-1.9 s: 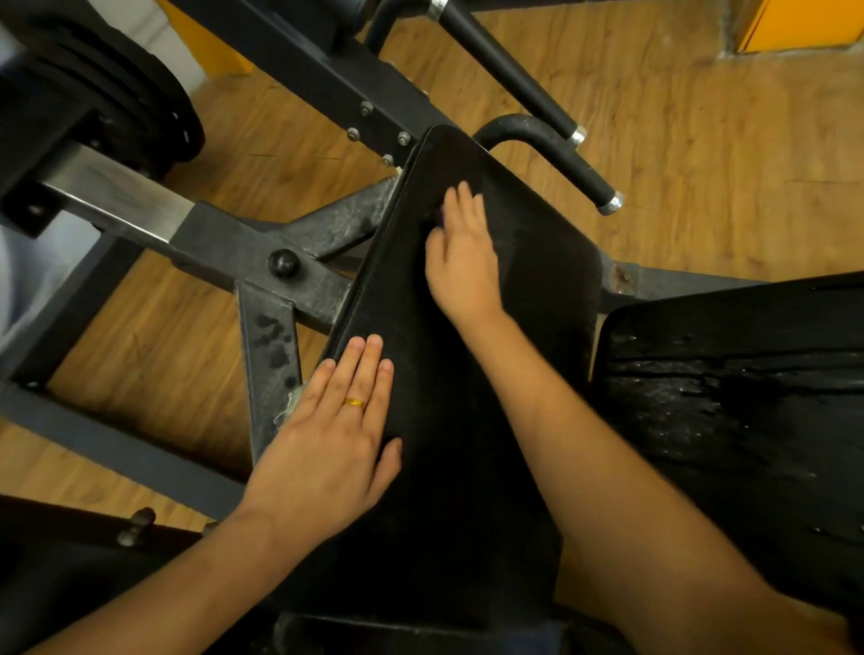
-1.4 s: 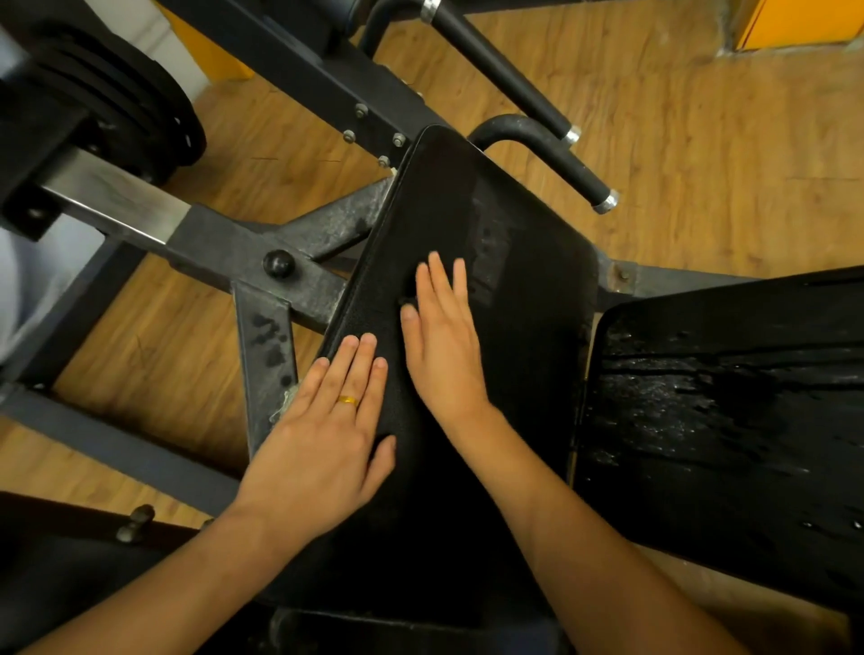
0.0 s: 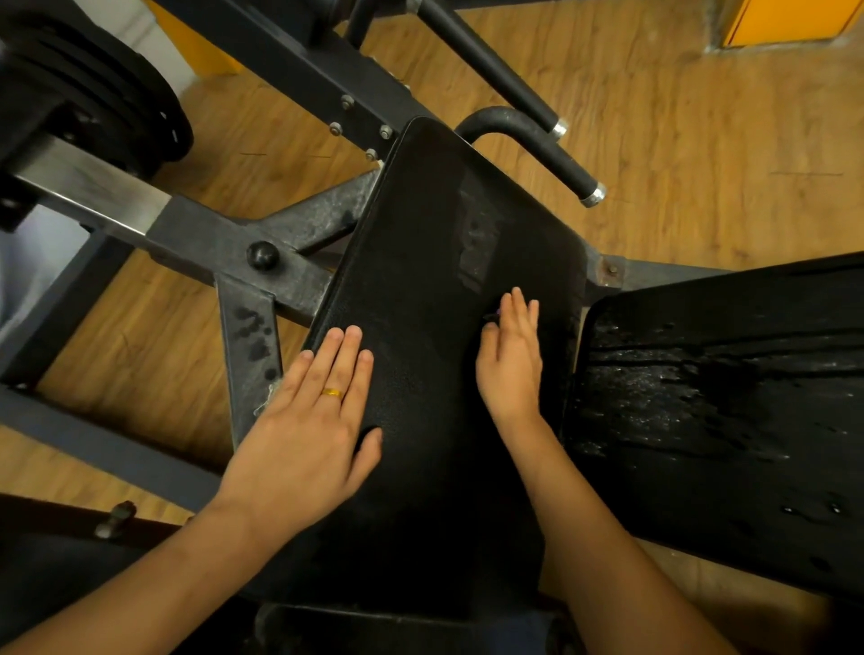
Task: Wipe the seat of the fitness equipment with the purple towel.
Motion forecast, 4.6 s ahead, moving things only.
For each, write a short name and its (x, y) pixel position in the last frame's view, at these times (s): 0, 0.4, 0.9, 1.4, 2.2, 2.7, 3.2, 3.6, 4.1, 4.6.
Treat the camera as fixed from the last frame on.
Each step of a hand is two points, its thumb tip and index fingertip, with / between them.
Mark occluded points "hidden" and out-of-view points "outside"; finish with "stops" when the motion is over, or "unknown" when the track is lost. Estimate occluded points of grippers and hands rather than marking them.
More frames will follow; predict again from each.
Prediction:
purple towel: (493, 319) (460, 273) (415, 212) (457, 252) (515, 309) (392, 238) (404, 256) (414, 271) (414, 281) (413, 292)
right hand: (495, 323)/(512, 293) (418, 227)/(433, 193) (416, 224)/(435, 184) (441, 167)/(461, 142) (509, 315)/(531, 298) (392, 249)/(408, 212) (425, 260)/(441, 230) (413, 278)/(430, 242) (444, 172)/(460, 149) (415, 294)/(433, 260)

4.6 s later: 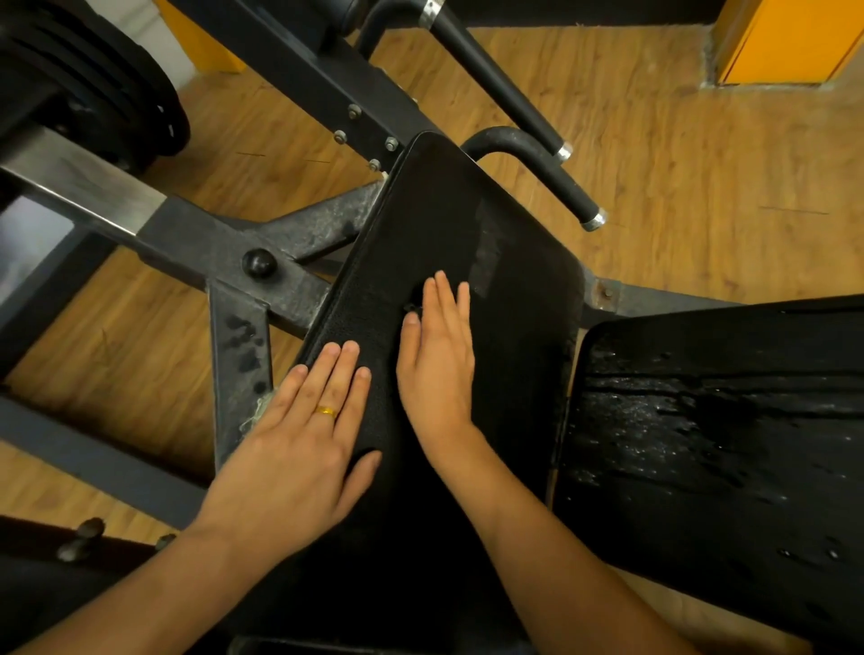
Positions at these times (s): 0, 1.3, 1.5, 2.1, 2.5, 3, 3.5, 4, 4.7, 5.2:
purple towel: (413, 308) hidden hidden hidden (426, 307) (435, 311) (444, 314) (482, 279) hidden hidden
right hand: (415, 311)/(434, 277) (522, 324)/(533, 305) (505, 314)/(520, 291) (461, 201)/(459, 193) (425, 318)/(442, 277) (466, 198)/(469, 186) (444, 325)/(462, 287) (478, 291)/(497, 265) (490, 236)/(503, 218) (473, 232)/(486, 211)

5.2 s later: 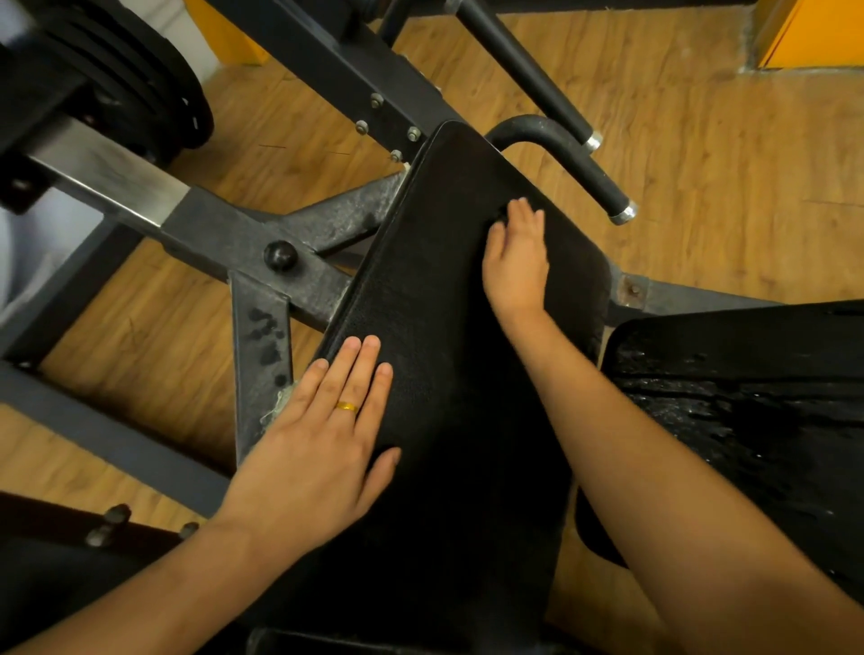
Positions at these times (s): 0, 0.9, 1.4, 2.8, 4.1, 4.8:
purple towel: hidden (465, 325) hidden hidden (477, 129) (413, 256)
left hand: (391, 443)/(373, 361) (448, 412)/(431, 344) (497, 331)/(489, 268) (474, 221)/(503, 172) (474, 132)/(480, 106) (408, 261)/(406, 208)
right hand: (498, 224)/(511, 203) (465, 407)/(487, 321) (503, 400)/(507, 354) stops

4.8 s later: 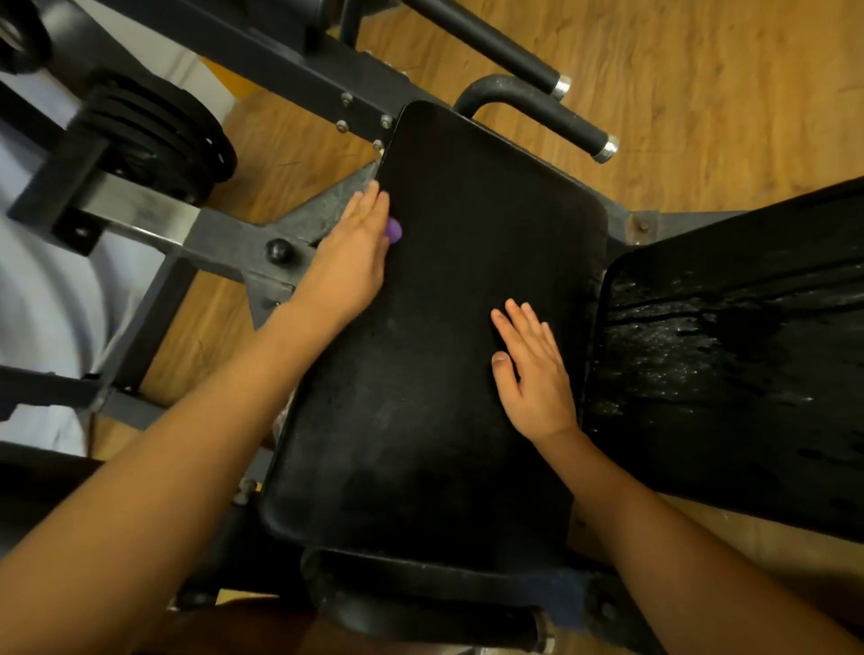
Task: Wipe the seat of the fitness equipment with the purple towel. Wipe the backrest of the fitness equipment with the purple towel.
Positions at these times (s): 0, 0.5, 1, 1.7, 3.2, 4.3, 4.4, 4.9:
purple towel: (391, 231) (349, 399) (404, 300) (379, 487) hidden hidden hidden (649, 82)
left hand: (384, 235)/(376, 189) (327, 429)/(345, 363) (384, 307)/(393, 250) (328, 532)/(376, 453) (408, 479)/(447, 415) (545, 426)/(587, 335) (546, 414)/(590, 320) (545, 142)/outside
right hand: (502, 351)/(498, 311) (503, 350)/(499, 310) (503, 349)/(499, 310) (503, 349)/(499, 309) (523, 377)/(519, 326) (728, 416)/(758, 344) (730, 417)/(760, 344) (731, 413)/(755, 366)

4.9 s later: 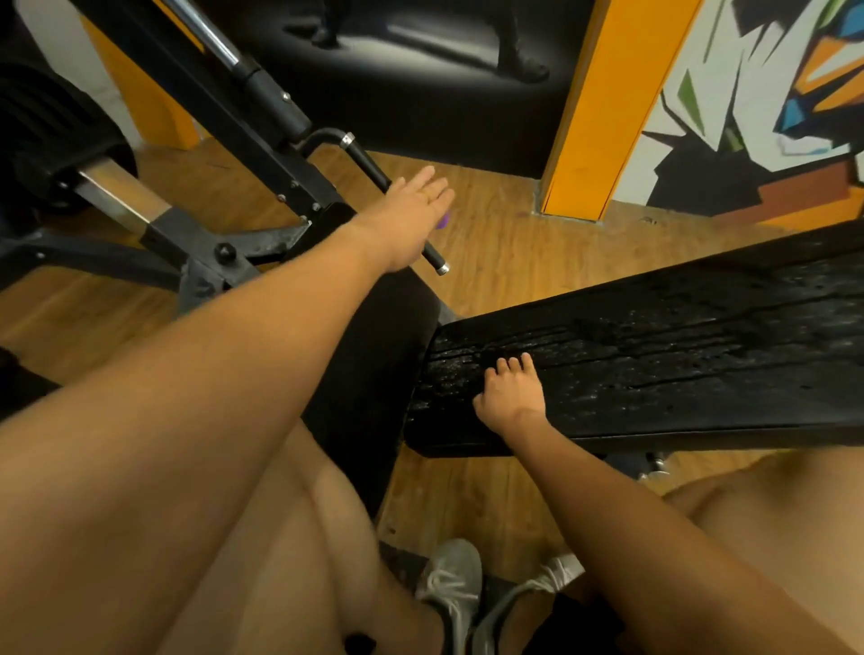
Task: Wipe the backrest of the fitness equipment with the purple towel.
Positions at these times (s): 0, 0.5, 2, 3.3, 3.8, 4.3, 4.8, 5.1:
purple towel: (443, 220) (465, 315) (435, 337) (435, 361) (433, 366) (418, 414) (452, 420) (430, 418)
left hand: (409, 228)/(454, 176) (460, 318)/(463, 292) (431, 340)/(429, 319) (430, 369)/(430, 345) (429, 371)/(426, 349) (415, 424)/(410, 394) (451, 429)/(436, 398) (427, 427)/(415, 400)
right hand: (476, 389)/(491, 374) (514, 368)/(514, 345) (549, 360)/(552, 337) stops

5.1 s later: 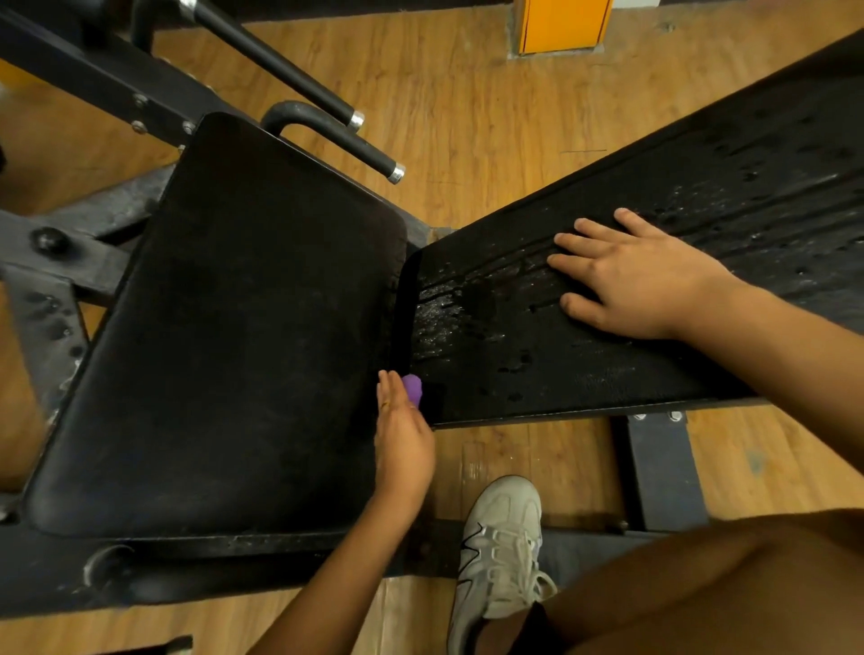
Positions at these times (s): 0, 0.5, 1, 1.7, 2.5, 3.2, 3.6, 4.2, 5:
purple towel: (412, 390) (520, 378) (490, 381) (573, 402) (536, 422) hidden hidden (800, 314) outside
left hand: (410, 405)/(389, 371) (512, 404)/(491, 350) (494, 404)/(466, 358) (562, 393)/(552, 338) (506, 404)/(495, 355) (509, 395)/(495, 348) (575, 362)/(551, 313) (582, 362)/(559, 313) (586, 363)/(562, 315)
right hand: (559, 293)/(549, 246) (559, 294)/(547, 246) (560, 293)/(549, 246) (617, 380)/(573, 337) (521, 406)/(559, 385) (575, 415)/(545, 361) (694, 417)/(652, 344) (790, 406)/(729, 336) outside

